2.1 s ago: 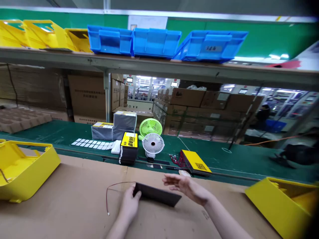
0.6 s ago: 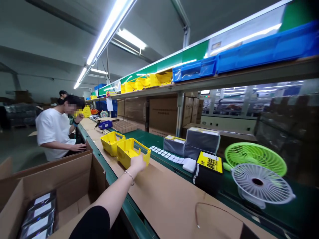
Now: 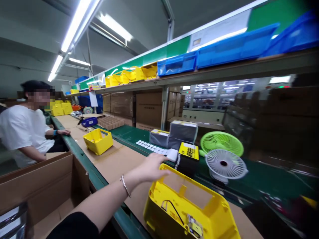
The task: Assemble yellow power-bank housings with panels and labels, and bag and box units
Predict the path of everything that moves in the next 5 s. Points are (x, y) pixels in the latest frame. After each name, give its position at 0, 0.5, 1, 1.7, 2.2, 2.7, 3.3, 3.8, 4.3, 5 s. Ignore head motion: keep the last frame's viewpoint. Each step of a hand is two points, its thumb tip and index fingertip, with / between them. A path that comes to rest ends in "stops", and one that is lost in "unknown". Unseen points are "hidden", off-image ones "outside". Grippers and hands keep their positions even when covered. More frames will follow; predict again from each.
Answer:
yellow QR-code panel with black back and wire: hidden hidden (235, 200) (238, 216) (233, 221) (253, 233) (237, 226) (251, 230) (261, 232) (260, 237)
yellow plastic housing with circuit board: (187, 209) (193, 219) outside outside outside outside outside outside outside outside
left hand: (170, 174)/(169, 160) (170, 173)/(172, 168) (199, 186)/(201, 185) (209, 199)/(216, 197) (209, 200)/(214, 195) unknown

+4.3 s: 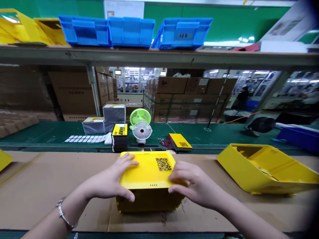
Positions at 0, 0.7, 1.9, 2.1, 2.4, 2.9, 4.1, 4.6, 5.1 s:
yellow QR-code panel with black back and wire: (150, 169) (151, 170) (151, 169) (151, 169) (151, 169) (151, 168) (159, 168) stops
yellow plastic housing with circuit board: (150, 181) (151, 180) (151, 176) (151, 177) (151, 176) (151, 178) (159, 179) stops
yellow and black label with window: hidden hidden hidden hidden hidden hidden (140, 205) (158, 219) (153, 203)
white 3M backing paper: hidden hidden hidden hidden hidden hidden (140, 205) (158, 219) (153, 203)
left hand: (132, 192)/(138, 163) (135, 155)/(134, 154) (134, 154)/(133, 154) (134, 152)/(133, 155) (135, 153)/(133, 155) (131, 142)/(129, 145) (142, 171)/(138, 151) (154, 196)/(168, 186) (139, 177)/(169, 183)
right hand: (169, 182)/(168, 177) (161, 158)/(159, 152) (161, 155)/(158, 152) (161, 154)/(158, 152) (160, 154)/(158, 153) (161, 152)/(159, 154) (167, 157)/(163, 155) (166, 175)/(167, 177) (183, 191)/(180, 199)

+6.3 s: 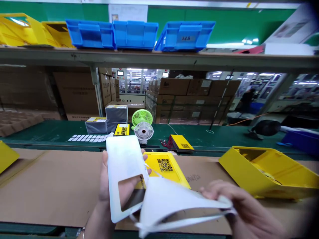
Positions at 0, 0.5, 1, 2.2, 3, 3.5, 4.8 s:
yellow plastic housing with circuit board: (162, 174) (162, 174) (162, 174) (156, 187) (157, 184) (154, 183) (179, 172)
yellow and black label with window: (127, 176) (130, 173) (140, 184) (156, 166) (155, 168) (152, 167) hidden
left hand: (108, 151)/(135, 145) (110, 148)/(133, 142) (116, 159)/(140, 149) (156, 191)/(152, 159) (155, 176)/(144, 155) (148, 177)/(140, 154) (161, 176)/(154, 165)

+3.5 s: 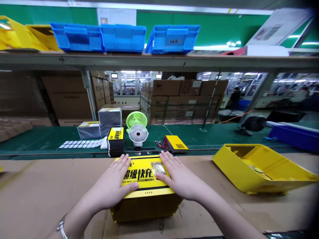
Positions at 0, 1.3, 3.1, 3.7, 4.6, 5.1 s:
yellow plastic housing with circuit board: (146, 189) (171, 176) (255, 165) stops
left hand: (139, 184)/(132, 158) (154, 181)/(148, 168) (170, 210)/(167, 200) (171, 211)/(168, 200) (170, 207)/(168, 201) (169, 205)/(168, 200)
right hand: (156, 173)/(158, 155) (166, 199)/(168, 178) (172, 149)/(175, 147) (173, 146)/(182, 145) (173, 146)/(181, 143) (173, 146)/(182, 140)

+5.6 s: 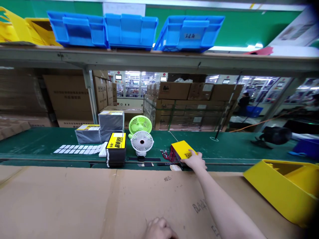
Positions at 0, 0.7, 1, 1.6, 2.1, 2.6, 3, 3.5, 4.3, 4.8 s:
yellow QR-code panel with black back and wire: (183, 149) (184, 122) (157, 145) (131, 231) outside outside outside outside (129, 223) (128, 213)
left hand: outside/(178, 237) outside/(179, 238) outside/(175, 228) (122, 220)/(133, 201) (131, 233)/(138, 210) (127, 229)/(137, 205) (127, 228)/(136, 203) outside/(144, 214) (106, 202)/(128, 193) (113, 197)/(121, 190)
right hand: (182, 158)/(190, 150) (185, 141)/(195, 128) (177, 177)/(190, 148) outside/(157, 202) (140, 206)/(141, 190) (141, 203)/(142, 189) (141, 205)/(139, 195) (120, 223)/(118, 215) outside unknown

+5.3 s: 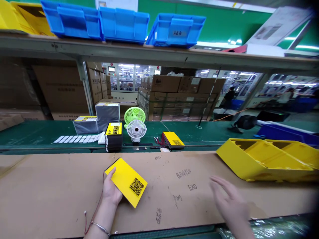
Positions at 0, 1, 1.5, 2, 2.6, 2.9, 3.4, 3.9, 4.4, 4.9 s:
yellow QR-code panel with black back and wire: (126, 181) (118, 172) stops
stack of yellow QR-code panels with red wires: (173, 141) (173, 141) (173, 141) (173, 141) (173, 141) (173, 141) (176, 141) (167, 132) (140, 166) (141, 166)
left hand: (118, 168)/(121, 165) (123, 177)/(109, 167) (128, 190)/(122, 179) (124, 188)/(120, 179) (124, 186)/(118, 177) (122, 186)/(117, 177) (123, 186)/(118, 178) (122, 185)/(119, 177) (111, 187)/(107, 179) (111, 188)/(107, 179)
right hand: (214, 186)/(213, 181) (172, 189)/(168, 187) (172, 196)/(167, 189) (173, 197)/(168, 189) (178, 147)/(178, 148) (177, 141)/(177, 144) (179, 142)/(180, 143) (178, 137)/(176, 134) (154, 167)/(151, 166) (150, 167)/(149, 169)

